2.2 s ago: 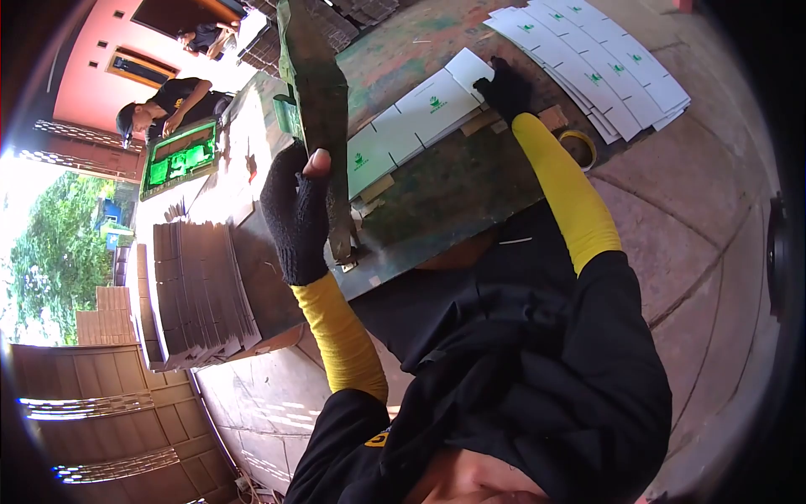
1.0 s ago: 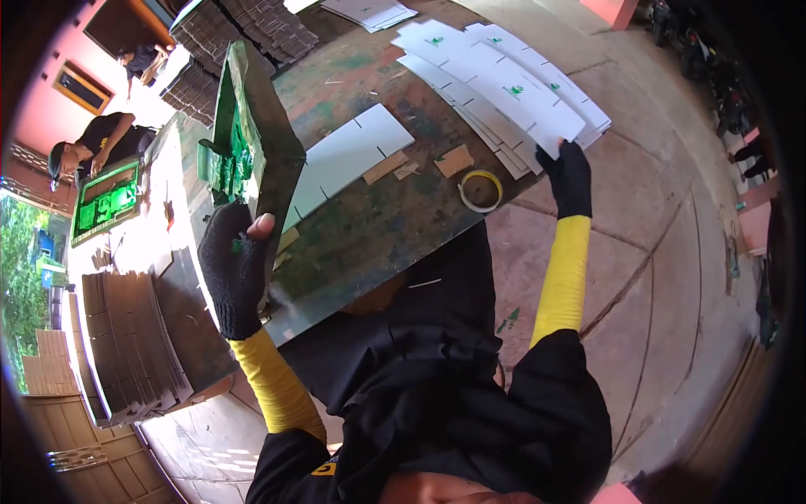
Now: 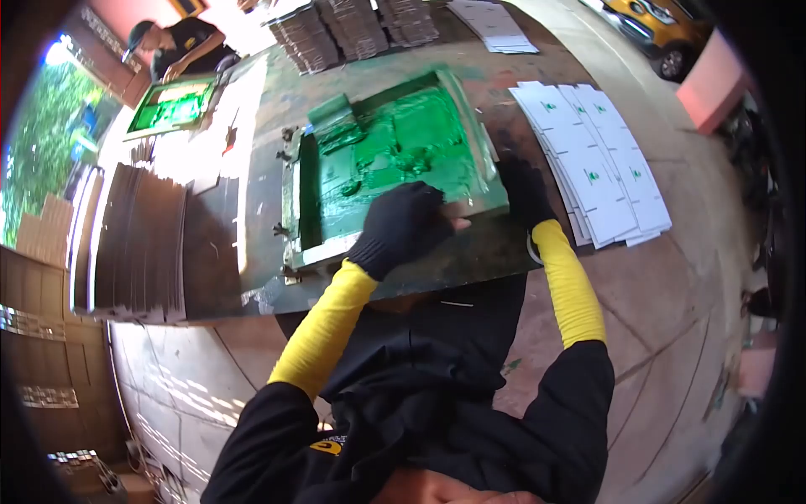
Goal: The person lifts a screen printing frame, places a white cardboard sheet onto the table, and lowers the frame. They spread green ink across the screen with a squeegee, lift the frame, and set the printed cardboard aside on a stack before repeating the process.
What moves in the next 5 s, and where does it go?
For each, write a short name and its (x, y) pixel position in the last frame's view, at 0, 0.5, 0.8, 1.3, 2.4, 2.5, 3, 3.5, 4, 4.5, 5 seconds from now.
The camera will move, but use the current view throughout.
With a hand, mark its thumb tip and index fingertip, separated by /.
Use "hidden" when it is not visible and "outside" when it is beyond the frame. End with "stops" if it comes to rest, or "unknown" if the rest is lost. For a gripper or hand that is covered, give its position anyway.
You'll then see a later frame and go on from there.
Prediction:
wooden screen printing frame: (388, 161) (380, 182) (370, 180) (370, 182) (369, 184) (369, 184) (371, 191) (370, 187) (372, 180) (366, 145) (393, 125)
green ink-covered squeegee: (335, 125) (339, 133) (339, 133) (333, 137) (425, 138) (416, 118) (321, 155) (325, 158) (351, 131) (313, 114) (328, 113)
white cardboard sheet: (449, 151) (449, 151) (449, 151) (449, 151) hidden hidden hidden hidden hidden hidden (476, 137)
left hand: (457, 223)/(433, 210) (463, 237)/(442, 222) (460, 238)/(441, 221) (462, 237)/(446, 219) (462, 237)/(443, 221) (461, 238)/(441, 222) (462, 240)/(453, 220) (456, 239)/(447, 217) (460, 237)/(445, 226) (446, 219)/(424, 203) (408, 214)/(390, 200)
right hand: (502, 178)/(498, 170) (494, 155)/(489, 151) (341, 118)/(356, 87) (316, 150)/(331, 120) (405, 153)/(426, 131) (388, 132)/(412, 116) (297, 171)/(315, 143) (298, 179)/(317, 152) (310, 112)/(331, 92) (476, 102)/(474, 99) (441, 178)/(432, 146)

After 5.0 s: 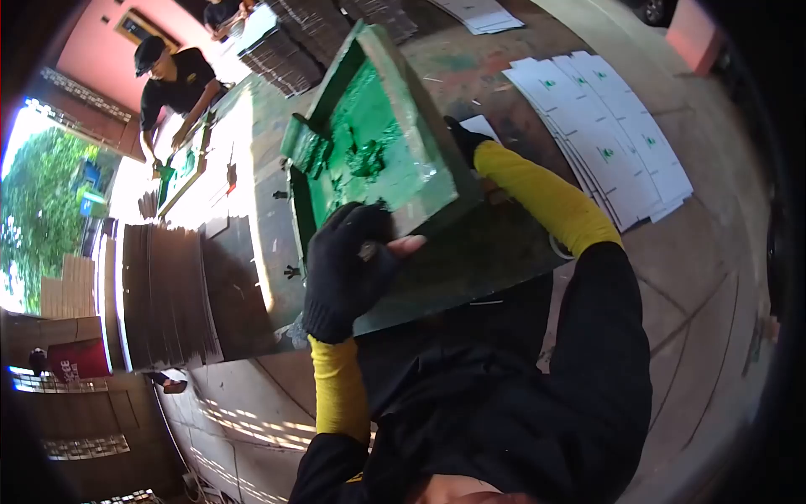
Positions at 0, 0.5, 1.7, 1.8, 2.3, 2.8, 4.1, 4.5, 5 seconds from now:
wooden screen printing frame: (371, 151) (386, 145) (390, 190) (391, 192) (371, 199) (380, 199) (370, 204) (374, 202) (368, 205)
green ink-covered squeegee: (306, 146) (311, 147) (334, 155) (335, 155) (333, 157) (326, 168) (405, 126) (320, 177) (329, 194)
white cardboard sheet: (476, 129) (465, 141) (612, 112) stops
left hand: (408, 245)/(385, 236) (407, 242)/(381, 236) (476, 242)/(455, 227) (477, 250)/(458, 231) (475, 245)/(457, 231) (478, 246)/(468, 231) (477, 248)/(457, 232) (475, 240)/(466, 215) (472, 244)/(463, 219)
right hand: (448, 178)/(433, 145) (462, 168)/(439, 102) (512, 171)/(505, 157) (511, 170)/(504, 157) (341, 149)/(343, 112) (315, 192)/(321, 158) (377, 143)/(402, 125) (295, 204)/(309, 173) (302, 229)/(313, 199)

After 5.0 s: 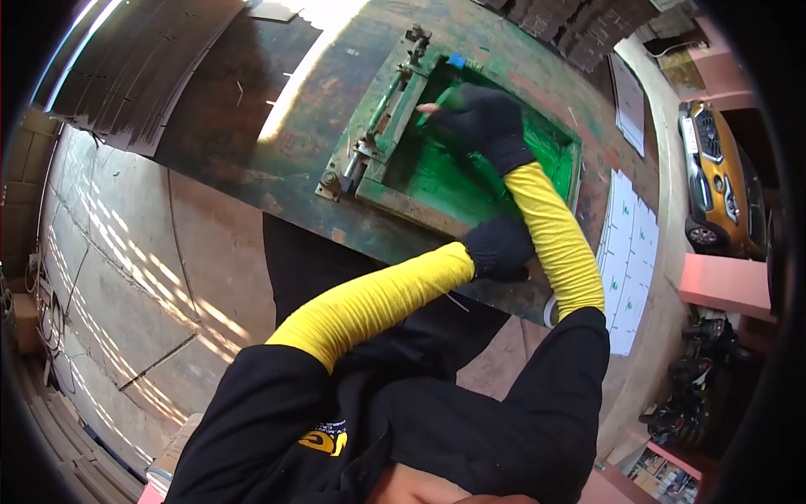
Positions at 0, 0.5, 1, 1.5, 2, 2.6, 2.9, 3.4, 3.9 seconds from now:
wooden screen printing frame: (476, 157) (479, 156) (525, 165) (601, 211) (604, 220) (597, 214) (584, 196) (548, 187) (500, 164)
green ink-covered squeegee: (453, 111) (483, 83) (505, 78) (530, 94) (523, 94) (518, 83) (506, 77) (492, 77) (488, 86)
white cardboard sheet: hidden hidden hidden (565, 193) (544, 177) (650, 261) (646, 276) (644, 268) (644, 268)
left hand: (529, 273)/(536, 249) (523, 277)/(517, 253) (556, 284)/(548, 255) (562, 278)/(561, 260) (554, 270)/(555, 258) (561, 276)/(563, 263) (548, 272)/(552, 259) (537, 271)/(538, 248) (527, 276)/(522, 250)
right hand: (422, 119)/(453, 106) (473, 49)/(498, 50) (607, 173)/(612, 171) (536, 197)/(561, 170) (521, 209)/(536, 147) (639, 299)/(671, 296) (650, 296)/(679, 305) (575, 235)/(575, 223) (578, 199)/(586, 188)

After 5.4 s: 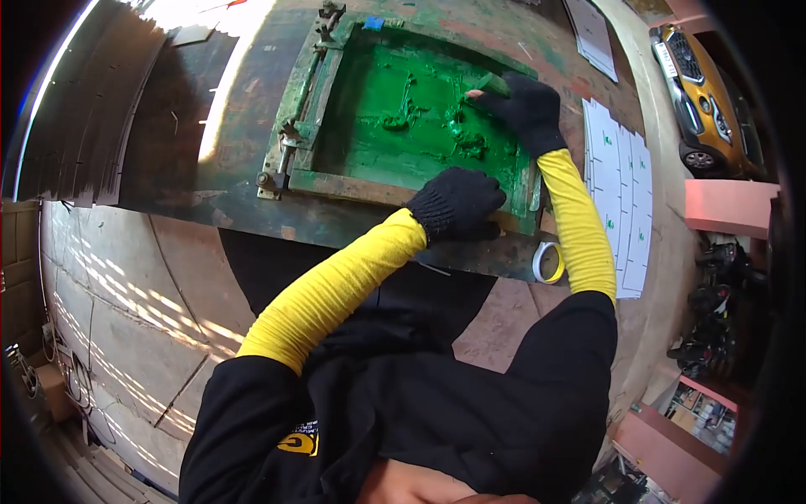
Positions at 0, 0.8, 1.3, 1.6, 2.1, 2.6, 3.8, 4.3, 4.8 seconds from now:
wooden screen printing frame: (422, 120) (414, 116) (412, 117) (413, 120) (426, 117) (497, 104) (537, 132) (517, 131) (452, 123)
green ink-covered squeegee: (499, 98) (372, 40) (356, 96) (398, 50) (411, 41) (409, 22) (414, 24) (410, 29) (403, 33)
white cardboard sheet: hidden hidden hidden hidden hidden hidden (625, 176) (610, 193) (610, 193)
yellow tape roll: (549, 262) (549, 262) (549, 262) (549, 262) (549, 262) (549, 262) (549, 262) (551, 264) (366, 200)
left hand: (495, 234)/(487, 205) (495, 232)/(492, 205) (498, 222)/(503, 197) (489, 235)/(486, 210) (496, 235)/(485, 211) (516, 227)/(514, 197) (525, 228)/(527, 210) (517, 225)/(514, 205) (508, 233)/(503, 200)
right hand: (471, 99)/(506, 89) (346, 50)/(386, 29) (334, 108)/(370, 86) (371, 47)/(403, 33) outside (535, 116)/(537, 110) (609, 200)/(646, 188) (557, 275)/(580, 266) (352, 225)/(366, 201)

